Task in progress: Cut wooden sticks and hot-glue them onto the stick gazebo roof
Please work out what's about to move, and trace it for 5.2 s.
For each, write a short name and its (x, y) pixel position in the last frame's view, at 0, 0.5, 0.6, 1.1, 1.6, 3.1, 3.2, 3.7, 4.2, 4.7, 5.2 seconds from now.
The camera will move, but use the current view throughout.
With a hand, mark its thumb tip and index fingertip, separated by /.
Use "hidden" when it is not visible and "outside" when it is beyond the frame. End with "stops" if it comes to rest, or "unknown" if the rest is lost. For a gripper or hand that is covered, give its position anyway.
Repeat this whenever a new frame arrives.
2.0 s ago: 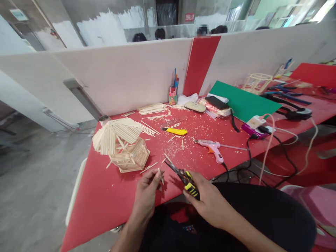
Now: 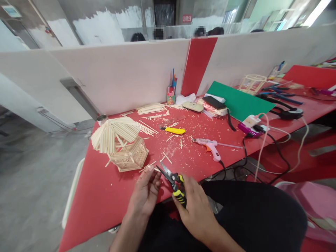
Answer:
yellow and black snips: (174, 183) (169, 181) (169, 181) (170, 182) (176, 175) (194, 166) stops
short wooden stick: (156, 172) (156, 175) (156, 175) (156, 176) (154, 175) (114, 149) (114, 148) (115, 147) (123, 161) (167, 160) (169, 174)
left hand: (153, 169)/(152, 169) (153, 175)/(152, 173) (153, 175)/(152, 173) (154, 177)/(153, 175) (152, 177)/(152, 177) (115, 154)/(118, 159) (114, 154)/(117, 158) (107, 154)/(114, 156) (125, 165)/(130, 170) (166, 182)/(164, 188) (171, 173)/(173, 170)
right hand: (176, 195)/(181, 175) (174, 194)/(179, 173) (173, 193)/(179, 172) (175, 194)/(178, 174) (179, 185)/(181, 172) (121, 152)/(112, 143) (120, 152)/(112, 143) (120, 152)/(113, 142) (124, 159)/(123, 158) (169, 150)/(164, 157) (174, 171)/(172, 179)

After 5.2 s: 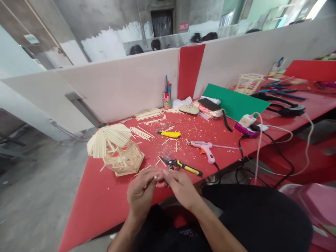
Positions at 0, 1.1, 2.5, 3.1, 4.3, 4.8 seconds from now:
yellow and black snips: (177, 165) (177, 165) (163, 183) (163, 184) (172, 182) (179, 171)
short wooden stick: (158, 178) (159, 193) (148, 179) (146, 180) (149, 182) (143, 179)
left hand: (159, 177)/(161, 173) (154, 195)/(161, 193) (148, 180)/(152, 182) (146, 180)/(149, 185) (148, 182)/(151, 186) (144, 180)/(147, 176)
right hand: (163, 174)/(163, 183) (140, 174)/(142, 180) (183, 201)/(172, 173) (182, 203)/(171, 175) (183, 198)/(171, 179) (200, 157)/(207, 150)

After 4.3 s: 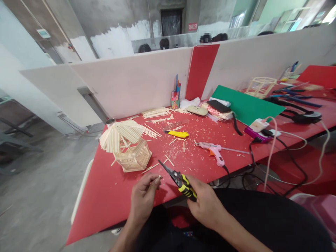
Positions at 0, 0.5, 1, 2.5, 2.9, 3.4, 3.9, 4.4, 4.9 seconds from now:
yellow and black snips: (180, 181) (186, 171) stops
pink hot glue gun: (214, 149) (214, 150) (209, 135) (130, 131) (130, 130) (130, 129) (132, 130) stops
short wooden stick: (160, 178) (156, 175) (127, 169) (118, 158) (120, 158) (121, 158) (121, 157) (121, 156) (121, 154)
left hand: (159, 178)/(162, 182) (157, 176)/(159, 172) (130, 175)/(128, 173) (119, 160)/(123, 161) (120, 160)/(125, 162) (121, 160)/(126, 163) (122, 160)/(125, 163) (121, 159)/(125, 163) (120, 157)/(126, 162)
right hand: (193, 197)/(181, 178) (210, 157)/(216, 151) (208, 146)/(211, 145) (147, 138)/(148, 127) (148, 138)/(149, 128) (147, 137)/(149, 127) stops

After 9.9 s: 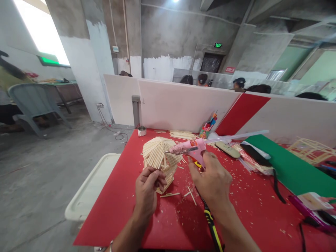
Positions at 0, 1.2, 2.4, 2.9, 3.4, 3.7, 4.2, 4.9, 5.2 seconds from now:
pink hot glue gun: (195, 148) (195, 149) (196, 155) (205, 157) (236, 198) stops
short wooden stick: (162, 165) (162, 165) (162, 164) (162, 164) (164, 166) (163, 165) (162, 167) (160, 168) (147, 170)
left hand: (160, 170)/(160, 174) (162, 168)/(162, 174) (161, 168)/(162, 173) (160, 168)/(161, 173) (161, 171)/(161, 174) (161, 170)/(160, 174) (160, 171)/(162, 175) (160, 171)/(161, 175) (147, 169)/(150, 172)
right hand: (193, 158)/(200, 152) (192, 159)/(199, 152) (192, 164)/(200, 160) (198, 166)/(207, 165) (233, 199)/(235, 195) (188, 163)/(188, 161) (170, 159)/(166, 151) (180, 176)/(177, 172) (175, 175)/(173, 173)

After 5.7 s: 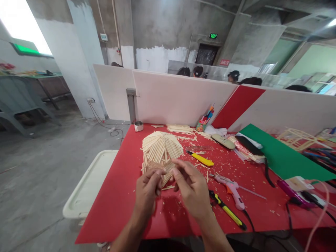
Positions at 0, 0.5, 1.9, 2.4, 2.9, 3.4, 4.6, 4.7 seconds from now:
short wooden stick: (163, 172) (174, 177) (163, 154) hidden hidden hidden hidden hidden
left hand: (161, 170)/(166, 174) (175, 183)/(175, 181) (147, 165)/(146, 175) (158, 150)/(151, 134) (160, 149)/(154, 134) (160, 149)/(153, 133) (169, 180)/(170, 195) (183, 187)/(181, 197)
right hand: (176, 171)/(171, 160) (178, 180)/(173, 167) (171, 162)/(163, 149) (167, 154)/(174, 136) (166, 154)/(169, 138) (167, 153)/(170, 137) (191, 188)/(184, 189) (194, 190)/(188, 194)

